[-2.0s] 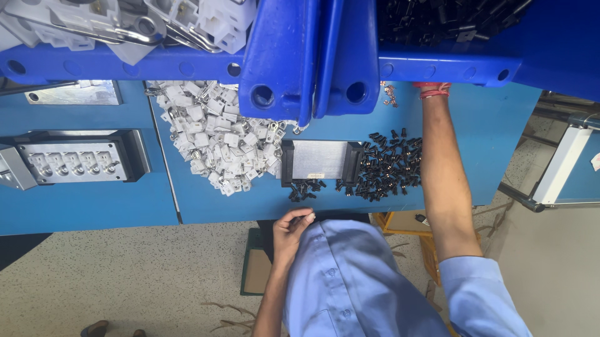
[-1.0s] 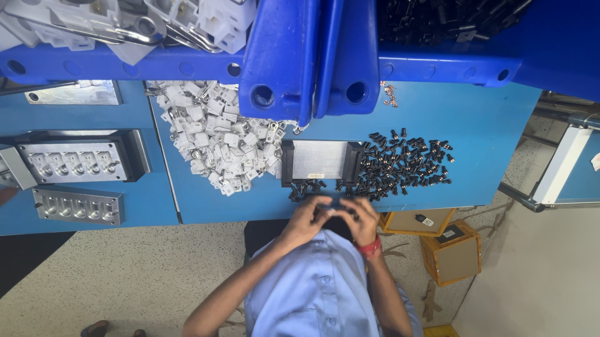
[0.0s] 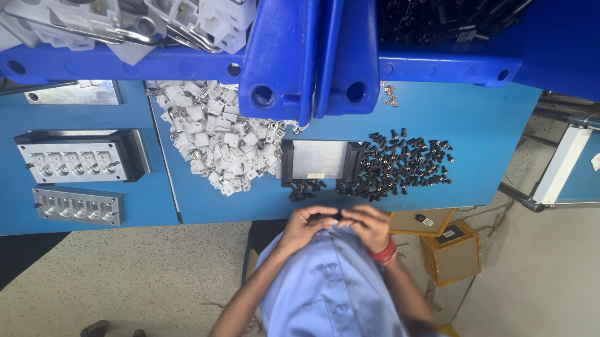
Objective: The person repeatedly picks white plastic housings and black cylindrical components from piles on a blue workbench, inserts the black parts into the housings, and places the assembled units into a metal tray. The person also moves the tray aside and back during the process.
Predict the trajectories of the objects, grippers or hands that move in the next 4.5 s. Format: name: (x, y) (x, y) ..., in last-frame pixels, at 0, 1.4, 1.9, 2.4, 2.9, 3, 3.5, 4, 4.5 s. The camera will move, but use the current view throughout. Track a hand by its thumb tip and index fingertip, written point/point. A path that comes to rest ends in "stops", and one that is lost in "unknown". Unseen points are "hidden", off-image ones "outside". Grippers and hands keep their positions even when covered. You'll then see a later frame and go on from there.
five-slot metal tray: (78, 206) (78, 206) (78, 206) (78, 207) (287, 214) (313, 188) (322, 172) stops
black tweezers: hidden (444, 99) (330, 252) (305, 231) (338, 231) (347, 228) (371, 212) (354, 225) (319, 237)
left hand: (331, 221)/(335, 212) (315, 211)/(322, 201) (316, 244)/(317, 240) (116, 229)/(96, 193) (311, 244)/(305, 199) (340, 214)/(333, 168) (353, 192)/(342, 148) (308, 128)/(305, 123) (300, 223)/(301, 210)
right hand: (346, 219)/(346, 208) (432, 95)/(432, 89) (323, 245)/(322, 238) (302, 231)/(303, 226) (332, 230)/(332, 226) (343, 229)/(343, 224) (364, 214)/(362, 208) (341, 221)/(342, 215) (303, 233)/(310, 227)

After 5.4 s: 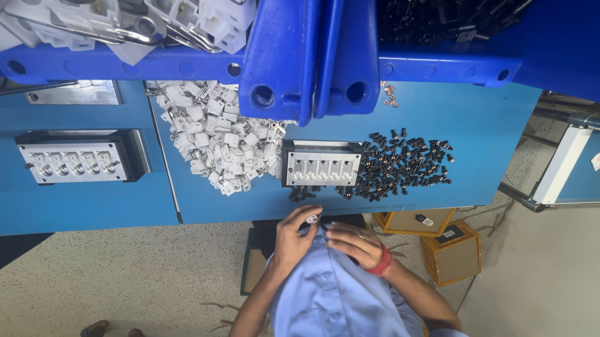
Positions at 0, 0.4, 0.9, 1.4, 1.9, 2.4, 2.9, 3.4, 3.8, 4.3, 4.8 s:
black tweezers: (327, 230) (318, 226) (316, 177) (348, 199) (323, 233) (318, 241) (335, 236) (359, 177) (346, 198) (332, 217) (317, 240)
white plastic housing: (312, 220) (303, 217) (298, 170) stops
white plastic housing: hidden hidden (227, 188) (267, 218) (305, 225) (301, 218) (312, 219) (348, 169) stops
white plastic housing: hidden hidden hidden hidden hidden hidden hidden (258, 179) (290, 233) (297, 230) (304, 227)
left hand: (315, 223)/(318, 207) (304, 239)/(300, 203) (234, 194)/(223, 186) (276, 214)/(260, 209) (304, 226)/(308, 211) (302, 223)/(307, 207) (315, 241)/(315, 211) (263, 188)/(247, 184) (295, 231)/(282, 233) (318, 237)/(318, 226) (306, 231)/(312, 216)
right hand: (337, 250)/(332, 241) (301, 231)/(305, 211) (304, 185)/(315, 164) (336, 200)/(347, 192) (314, 233)/(316, 223) (325, 257)/(324, 251) (324, 243)/(326, 226) (342, 181)/(355, 163) (333, 196)/(344, 190) (319, 239)/(328, 229) (323, 264)/(320, 255)

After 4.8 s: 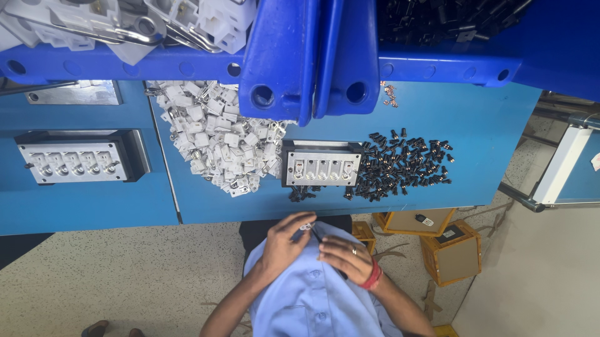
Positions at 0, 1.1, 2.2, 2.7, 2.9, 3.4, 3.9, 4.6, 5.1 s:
black tweezers: (319, 240) (355, 188) (335, 200) (328, 257) (334, 246) (332, 229) (344, 237) (315, 244) (342, 209)
white plastic housing: (306, 227) (336, 170) stops
white plastic housing: hidden hidden (292, 212) (316, 236) (313, 233) (316, 234) (320, 236) (303, 233) (329, 199)
left hand: (308, 230)/(314, 215) (251, 195)/(252, 185) (291, 217)/(295, 203) (313, 244)/(324, 226) (316, 239)/(323, 222) (307, 232)/(311, 223) (321, 241)/(326, 228) (307, 243)/(312, 225) (291, 217)/(285, 198)
right hand: (325, 264)/(322, 255) (338, 188)/(349, 174) (332, 201)/(333, 194) (328, 243)/(326, 241) (328, 240)/(326, 233) (317, 239)/(318, 222) (329, 239)/(332, 230) (318, 270)/(316, 263) (324, 212)/(333, 195)

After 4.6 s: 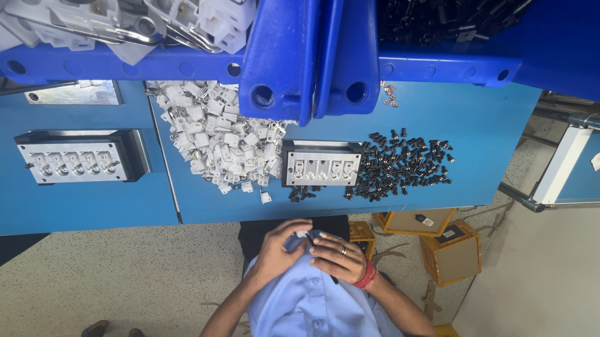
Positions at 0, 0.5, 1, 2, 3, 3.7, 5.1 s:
black tweezers: (314, 243) (342, 209) (359, 197) (353, 209) hidden (313, 232) (373, 239)
white plastic housing: (302, 233) (328, 198) (323, 169) stops
white plastic housing: (265, 198) (265, 198) (268, 204) hidden (305, 222) (301, 221) (310, 169)
left hand: (307, 242)/(311, 225) (290, 216)/(284, 197) (271, 211)/(265, 199) (317, 184)/(321, 169) (306, 226)/(312, 210) (301, 226)/(308, 210) (328, 188)/(319, 174)
right hand: (317, 270)/(315, 262) (323, 211)/(332, 194) (345, 188)/(350, 178) (342, 203)/(346, 196) (331, 231)/(325, 224) (322, 258)/(318, 248) (369, 243)/(373, 241)

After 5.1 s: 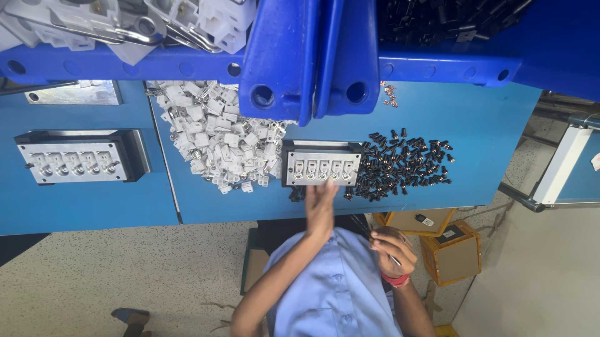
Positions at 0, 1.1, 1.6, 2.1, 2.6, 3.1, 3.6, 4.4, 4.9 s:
black tweezers: (375, 240) (366, 226) (385, 199) (405, 136) (331, 246) (374, 202) (397, 119) (332, 249) (388, 182)
left hand: (329, 188)/(320, 175) (79, 208)/(88, 204) (320, 197)/(326, 180) (314, 203)/(317, 192) (317, 228)/(318, 221) (310, 204)/(314, 192) (312, 216)/(309, 209) (326, 231)/(329, 214) (306, 198)/(315, 183)
right hand: (371, 243)/(374, 242) (360, 220)/(358, 211) (370, 188)/(373, 181) (388, 128)/(394, 126) (322, 236)/(326, 230) (357, 194)/(365, 186) (382, 114)/(388, 111) (331, 235)/(334, 229) (371, 172)/(379, 167)

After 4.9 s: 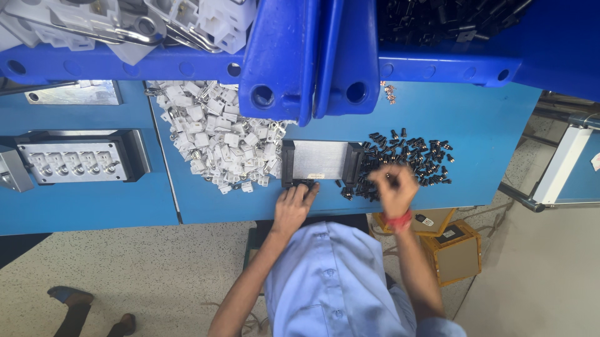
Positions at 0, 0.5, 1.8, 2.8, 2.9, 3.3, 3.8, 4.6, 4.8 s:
five-slot metal tray: hidden hidden (93, 204) (196, 232) (264, 226) (322, 169) stops
black tweezers: (390, 181) (356, 220) (365, 206) (307, 235) (318, 234) (361, 222) (340, 222) (327, 230) (342, 240)
white plastic housing: (247, 186) (247, 186) (247, 186) (247, 186) (247, 186) (247, 186) (248, 188) (307, 228) (306, 219)
left hand: (307, 198)/(317, 182) (307, 219)/(309, 216) (298, 224)/(298, 216) (217, 250)/(188, 210) (276, 251)/(258, 206) (337, 190)/(336, 148) (253, 198)/(241, 188) (305, 234)/(309, 216) (307, 223)/(312, 208)
right hand: (372, 171)/(380, 166) (349, 202)/(349, 198) (353, 193)/(355, 189) (299, 232)/(300, 228) (312, 230)/(314, 226) (348, 221)/(350, 215) (328, 220)/(331, 216) (310, 230)/(315, 222) (333, 232)/(328, 226)

